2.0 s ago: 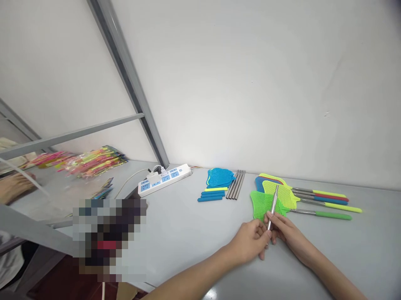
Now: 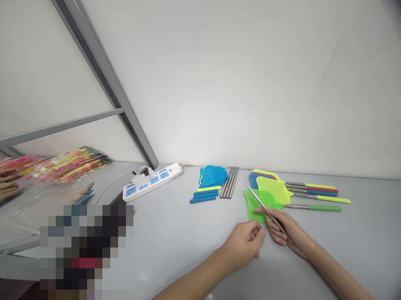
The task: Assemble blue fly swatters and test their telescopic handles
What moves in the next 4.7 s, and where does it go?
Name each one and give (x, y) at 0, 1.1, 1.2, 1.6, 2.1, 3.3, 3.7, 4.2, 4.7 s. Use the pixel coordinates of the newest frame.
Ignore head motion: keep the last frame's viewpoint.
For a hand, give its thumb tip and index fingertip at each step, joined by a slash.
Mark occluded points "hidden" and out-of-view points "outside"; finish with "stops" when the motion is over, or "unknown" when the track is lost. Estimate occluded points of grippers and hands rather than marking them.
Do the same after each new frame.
metal telescopic rod: (266, 210) (267, 213) (267, 212) (266, 211) (266, 210) (278, 182) (277, 164) (262, 171) (259, 175)
blue handle grip: (202, 200) (202, 200) (197, 201) (199, 203) (230, 192) (252, 195) (249, 193) (249, 193) hidden
left hand: (265, 232)/(264, 242) (209, 201)/(215, 198) (210, 201)/(216, 199) (213, 200)/(220, 197) (231, 200)/(235, 193) (249, 204)/(251, 202) (246, 201)/(250, 212) (248, 201)/(248, 214) (247, 200)/(247, 214)
right hand: (268, 209)/(258, 212) (268, 210)/(261, 214) (268, 209)/(261, 213) (268, 208)/(260, 210) (268, 207)/(260, 210) (283, 178)/(275, 181) (268, 158)/(272, 177) (254, 168)/(259, 186) (257, 163)/(258, 174)

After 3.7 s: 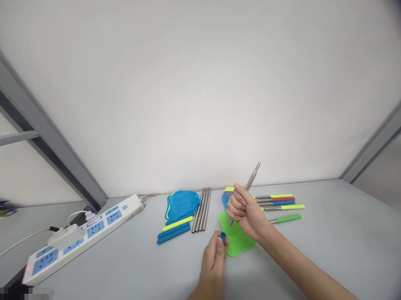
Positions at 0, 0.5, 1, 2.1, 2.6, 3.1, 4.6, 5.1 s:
metal telescopic rod: (246, 191) (234, 199) (231, 206) (233, 220) (238, 210) (238, 210) (241, 209) (246, 209)
blue handle grip: (222, 238) (222, 232) hidden hidden (232, 226) (232, 229) (235, 228) (239, 228)
left hand: (222, 237)/(228, 248) (224, 235)/(226, 252) (223, 233)/(225, 252) (228, 239)/(229, 258) (231, 240)/(234, 254) (227, 242)/(228, 264) (228, 238)/(230, 260) (234, 243)/(234, 259)
right hand: (237, 184)/(244, 204) (225, 196)/(233, 216) (228, 189)/(231, 203) (227, 196)/(236, 214) (234, 187)/(243, 204) (234, 189)/(242, 207) (235, 191)/(242, 207) (243, 184)/(253, 199)

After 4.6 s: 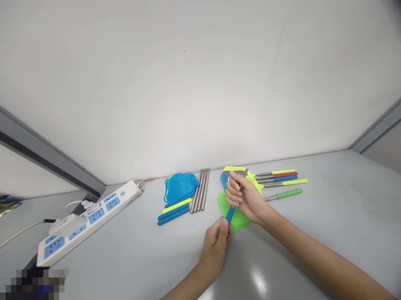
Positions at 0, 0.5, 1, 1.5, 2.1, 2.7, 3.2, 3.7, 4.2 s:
metal telescopic rod: (238, 192) (244, 191) (243, 196) (241, 197) (240, 198) (240, 199) (242, 203) (231, 198) (230, 191)
blue handle grip: (229, 219) (231, 219) (231, 222) (233, 223) (232, 220) (227, 223) (227, 225) (221, 224) (228, 212)
left hand: (226, 219)/(229, 237) (232, 222)/(232, 236) (230, 224)/(230, 242) (229, 224)/(231, 244) (229, 221)/(232, 240) (231, 222)/(231, 233) (231, 225)/(231, 234) (227, 221)/(226, 224) (228, 224)/(225, 219)
right hand: (232, 173)/(240, 189) (241, 165)/(252, 180) (239, 169)/(250, 186) (240, 171)/(249, 188) (241, 169)/(250, 186) (242, 168)/(250, 186) (249, 169)/(251, 189) (222, 196)/(228, 206) (222, 194)/(221, 198)

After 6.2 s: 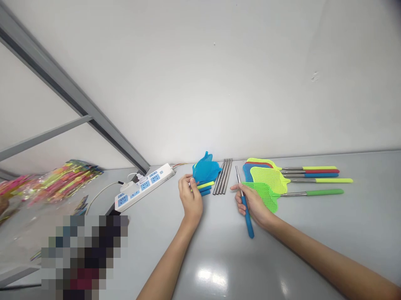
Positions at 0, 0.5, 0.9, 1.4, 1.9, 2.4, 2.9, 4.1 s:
metal telescopic rod: (241, 190) (241, 190) (246, 183) (263, 184) stops
blue handle grip: (248, 219) (248, 216) (268, 197) (290, 178) (292, 180) (297, 183) (295, 182) (293, 180)
blue mesh swatter head: (206, 169) (221, 186) (224, 195) (228, 207) stops
left hand: (192, 180)/(196, 180) (204, 183)/(206, 182) unknown
right hand: (240, 185)/(233, 188) (242, 186)/(237, 178) (244, 185)/(241, 178) (270, 179)/(258, 184) (273, 179)/(261, 183) stops

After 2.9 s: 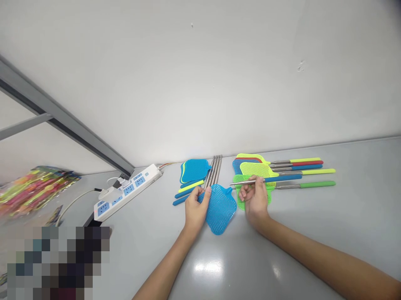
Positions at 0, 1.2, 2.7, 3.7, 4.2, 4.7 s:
blue handle grip: (283, 178) (281, 175) (282, 176) (270, 163) stops
right hand: (262, 177)/(252, 180) (265, 176)/(253, 180) (262, 177)/(252, 181) (254, 177)/(246, 184) (255, 177)/(246, 184) (249, 177)/(241, 185)

